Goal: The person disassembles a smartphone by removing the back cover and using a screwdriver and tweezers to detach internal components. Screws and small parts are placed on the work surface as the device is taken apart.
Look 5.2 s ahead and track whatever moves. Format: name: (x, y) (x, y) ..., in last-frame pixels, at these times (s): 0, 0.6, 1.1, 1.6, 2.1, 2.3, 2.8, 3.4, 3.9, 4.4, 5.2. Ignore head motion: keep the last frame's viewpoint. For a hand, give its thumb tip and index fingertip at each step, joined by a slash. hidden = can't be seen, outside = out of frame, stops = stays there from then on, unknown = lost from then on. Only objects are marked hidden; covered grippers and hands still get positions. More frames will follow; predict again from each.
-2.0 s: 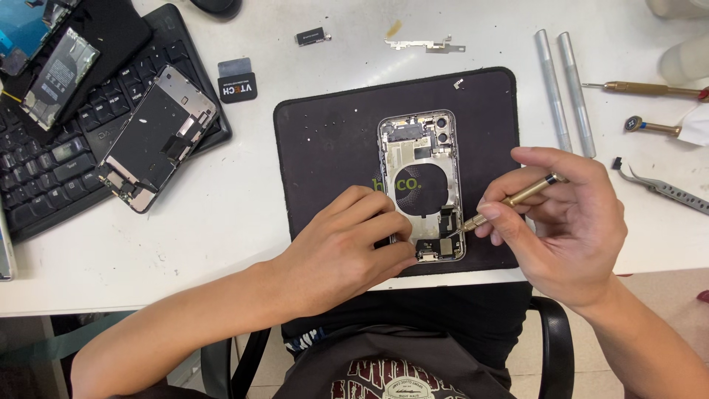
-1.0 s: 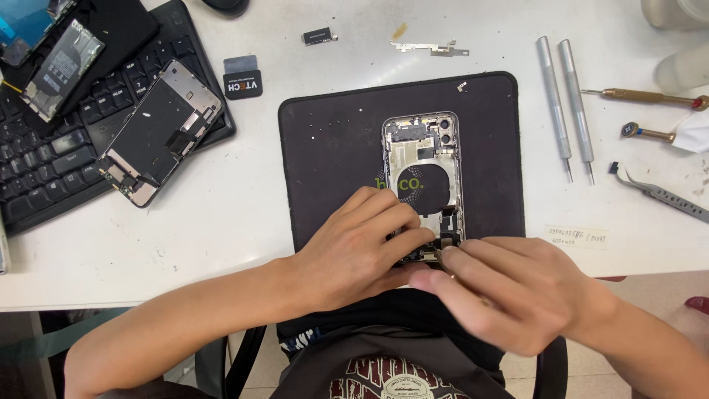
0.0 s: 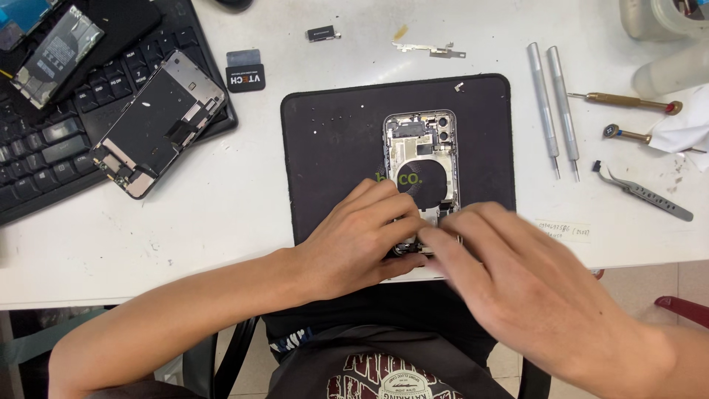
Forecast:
gold precision screwdriver: hidden (516, 229) hidden hidden hidden hidden (520, 197) (517, 196) (525, 211) (497, 217) (494, 216)
silver craft knife: (544, 107) (544, 107) (544, 107) (524, 66) (532, 78) (548, 99) stops
silver craft knife: (564, 110) (564, 110) (564, 110) (553, 60) (560, 66) (568, 96) stops
left hand: (417, 266)/(424, 235) (420, 267)/(425, 234) (424, 265)/(427, 233) (424, 266)/(427, 232) (433, 261)/(444, 232) (426, 262)/(448, 236) (425, 259)/(452, 236) (429, 261)/(451, 235) (424, 255)/(459, 235) (424, 256)/(460, 233) (439, 245)/(449, 223)
right hand: (457, 285)/(427, 233) (522, 245)/(524, 207) (519, 141)/(491, 104) (511, 142)/(481, 94) (520, 151)/(498, 102) (514, 189)/(497, 148) (515, 201)/(501, 171) (511, 201)/(495, 170) (507, 218)/(506, 185) (500, 224)/(502, 209) (496, 227)/(499, 211)

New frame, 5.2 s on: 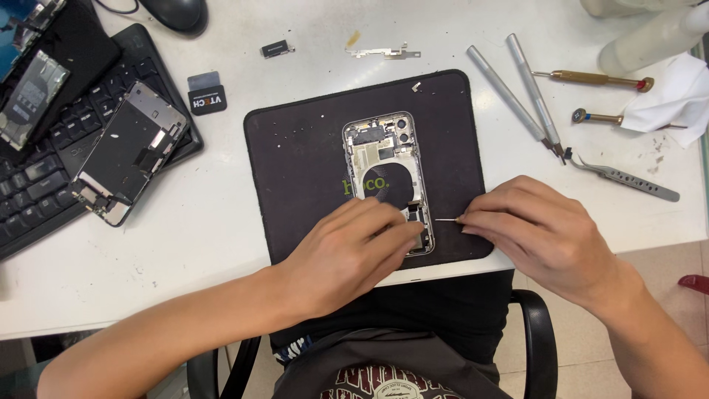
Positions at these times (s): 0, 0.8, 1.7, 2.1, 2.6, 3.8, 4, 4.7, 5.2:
gold precision screwdriver: (471, 222) (475, 222) (413, 275) (412, 271) (411, 268) (522, 177) stops
curved metal tweezers: (629, 181) (629, 181) (629, 181) (629, 181) (629, 181) (629, 181) (612, 181) (489, 240) (488, 233)
left hand: (409, 255)/(417, 233) (398, 238)/(409, 236) (427, 229)/(414, 228) (424, 231)/(418, 226) (417, 224)/(413, 220) (395, 257)/(403, 236) (393, 260)/(407, 241) (413, 264)/(407, 233) (358, 237)/(359, 225)
right hand: (470, 234)/(469, 217) (476, 233)/(481, 219) (420, 293)/(422, 281) (418, 288)/(420, 271) (418, 286)/(420, 269) (595, 177)/(608, 160) (614, 189)/(618, 172) (479, 255)/(453, 223) (480, 243)/(463, 213)

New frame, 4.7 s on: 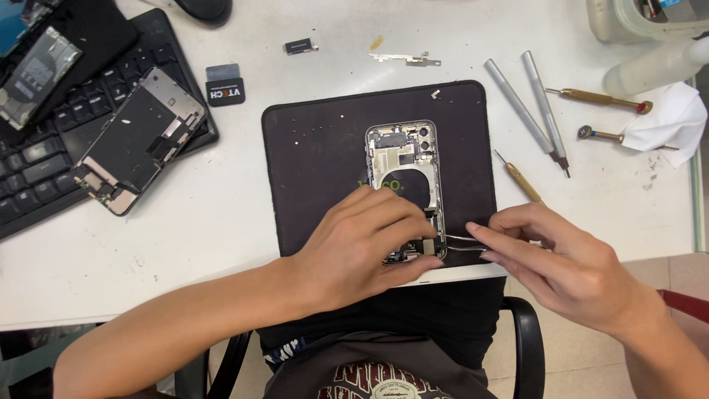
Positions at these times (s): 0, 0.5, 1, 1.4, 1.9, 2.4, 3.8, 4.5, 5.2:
curved metal tweezers: (504, 243) (503, 236) (515, 224) (504, 233) (507, 231) (504, 232) (504, 228) (501, 234) (530, 153)
left hand: (431, 265)/(427, 234) (379, 236)/(383, 224) (226, 203)/(222, 193) (378, 289)/(389, 264) (413, 267)/(423, 243) stops
right hand: (490, 258)/(469, 226) (491, 247)/(477, 217) (508, 233)/(495, 202) (510, 257)/(480, 225) (509, 253)/(480, 224) (510, 255)/(476, 225) (512, 251)/(476, 223) (507, 256)/(472, 225) (514, 153)/(509, 135)

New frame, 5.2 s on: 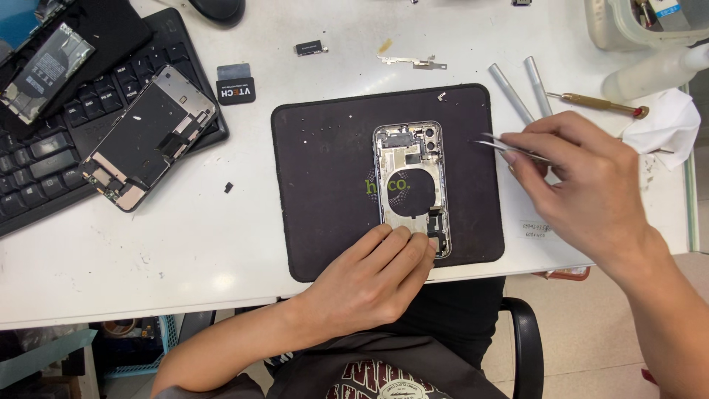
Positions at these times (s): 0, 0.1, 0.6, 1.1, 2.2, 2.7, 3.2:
curved metal tweezers: (530, 154) (541, 152) (529, 141) (568, 157) (567, 181) stops
left hand: (411, 266)/(428, 241) (411, 265)/(428, 240) (409, 267)/(426, 240) (408, 268)/(427, 240) (394, 281)/(406, 256) (389, 277)/(394, 260) (389, 275)/(392, 262)
right hand: (513, 155)/(508, 137) (525, 156)/(523, 136) (516, 158)/(486, 136) (541, 151)/(539, 111) (443, 268)/(433, 251) (414, 262)/(415, 243) (413, 265)/(414, 245)

